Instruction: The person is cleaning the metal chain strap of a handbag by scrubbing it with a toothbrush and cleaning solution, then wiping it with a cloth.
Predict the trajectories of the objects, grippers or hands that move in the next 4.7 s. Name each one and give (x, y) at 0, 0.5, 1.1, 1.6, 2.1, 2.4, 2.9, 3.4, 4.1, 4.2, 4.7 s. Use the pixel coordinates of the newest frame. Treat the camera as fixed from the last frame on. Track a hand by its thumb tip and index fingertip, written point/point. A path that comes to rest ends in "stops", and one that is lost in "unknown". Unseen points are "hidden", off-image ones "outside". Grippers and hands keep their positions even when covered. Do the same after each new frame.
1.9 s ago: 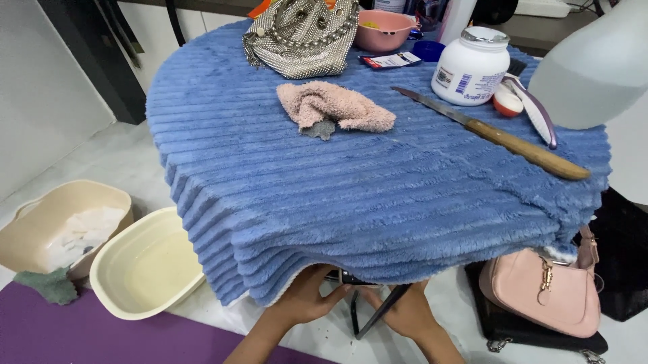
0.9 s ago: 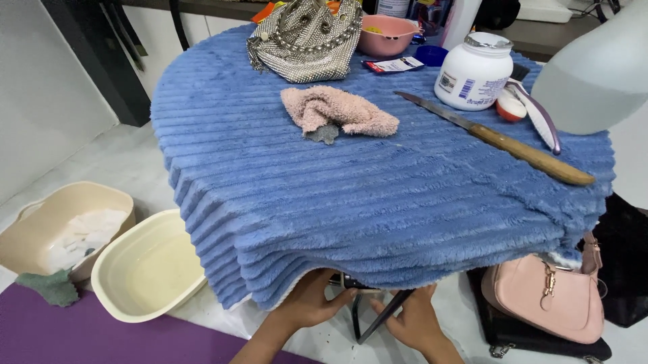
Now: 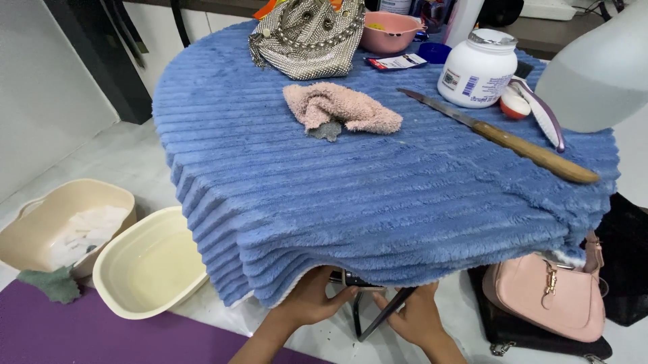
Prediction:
left hand: (356, 286)/(350, 266) (357, 287)/(358, 273) (353, 290)/(349, 269) (355, 289)/(355, 264) (352, 289)/(349, 264) (351, 287)/(352, 270) (357, 284)/(353, 280) (350, 285)/(340, 283) (352, 286)/(350, 270) (353, 287)/(352, 276) (351, 285)/(348, 272)
right hand: (376, 297)/(391, 305) (376, 294)/(379, 272) (377, 290)/(388, 267) (377, 291)/(388, 269) (373, 297)/(382, 268) (372, 294)/(386, 261) (373, 300)/(378, 288) (378, 294)/(385, 271) (362, 289)/(367, 264) (362, 288)/(369, 261) (375, 292)/(383, 278)

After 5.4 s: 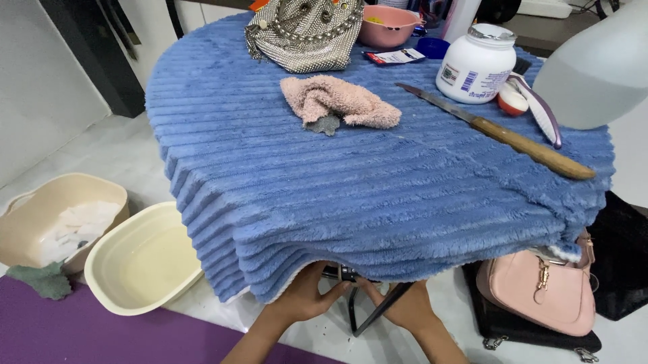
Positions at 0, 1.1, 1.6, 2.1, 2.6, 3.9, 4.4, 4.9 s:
left hand: (348, 281)/(344, 271) (354, 269)/(349, 268) (356, 272)/(345, 281) (357, 272)/(347, 278) (358, 274)/(351, 267) (355, 282)/(349, 264) stops
right hand: (360, 280)/(372, 249) (362, 276)/(372, 264) (371, 284)/(382, 253) (374, 286)/(381, 274) (375, 288)/(387, 289) (374, 290)/(383, 282) (366, 284)/(370, 262) (370, 286)/(375, 265)

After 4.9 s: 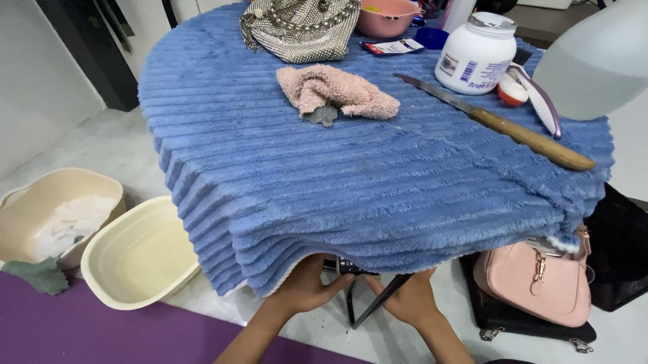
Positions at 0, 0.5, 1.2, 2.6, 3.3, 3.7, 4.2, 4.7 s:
right hand: (368, 279)/(373, 258) (359, 269)/(368, 273) (367, 279)/(374, 261) (367, 282)/(377, 251) (369, 284)/(376, 254) (373, 272)/(376, 247) (369, 269)/(377, 242) (368, 278)/(379, 263)

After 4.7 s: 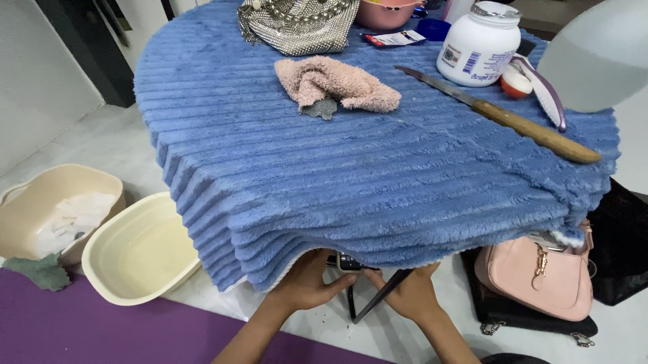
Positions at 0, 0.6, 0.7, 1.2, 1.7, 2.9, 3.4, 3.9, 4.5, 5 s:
left hand: (354, 276)/(344, 264) (355, 272)/(351, 257) (355, 272)/(352, 253) (353, 271)/(346, 258) (354, 272)/(346, 266) (356, 270)/(348, 255) (355, 271)/(348, 258) (355, 271)/(344, 262) (356, 275)/(350, 252) (356, 275)/(351, 258)
right hand: (368, 274)/(379, 258) (360, 268)/(361, 260) (361, 269)/(362, 254) (367, 280)/(369, 260) (372, 276)/(378, 268) (373, 277)/(383, 285) (359, 267)/(368, 247) (359, 268)/(366, 253) (365, 274)/(367, 259) (361, 271)/(363, 256)

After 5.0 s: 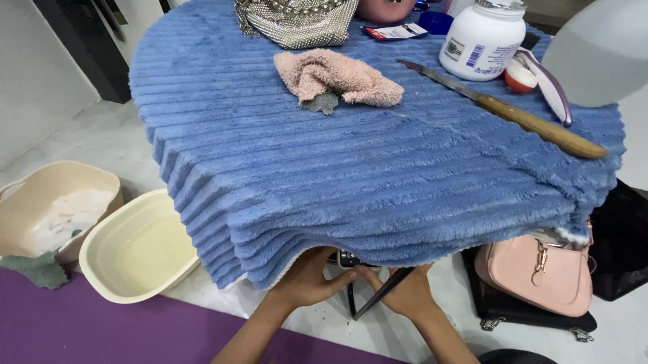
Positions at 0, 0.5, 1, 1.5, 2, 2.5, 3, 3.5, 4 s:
left hand: (356, 271)/(351, 255) (354, 271)/(348, 256) (354, 271)/(349, 255) (356, 271)/(346, 251) (356, 270)/(344, 259) (357, 272)/(346, 260) (358, 275)/(349, 269) (355, 273)/(348, 260) (354, 272)/(347, 252)
right hand: (361, 267)/(363, 253) (365, 276)/(369, 245) (369, 274)/(373, 248) (363, 264)/(384, 273) (359, 260)/(369, 261) (375, 273)/(390, 260) (374, 273)/(392, 279) (373, 275)/(384, 268) (368, 277)/(371, 250)

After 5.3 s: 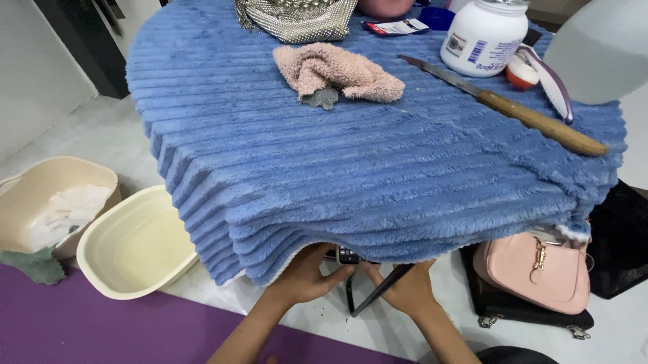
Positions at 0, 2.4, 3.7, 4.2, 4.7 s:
pink terry cloth: (336, 72) (351, 61) (337, 46) (347, 24) (331, 12)
metal chain strap: hidden (345, 81) (375, 53) (350, 67) (347, 69)
left hand: (354, 266)/(350, 261) (347, 27)/(348, 28) outside outside/(365, 47) (356, 4)/(350, 18)

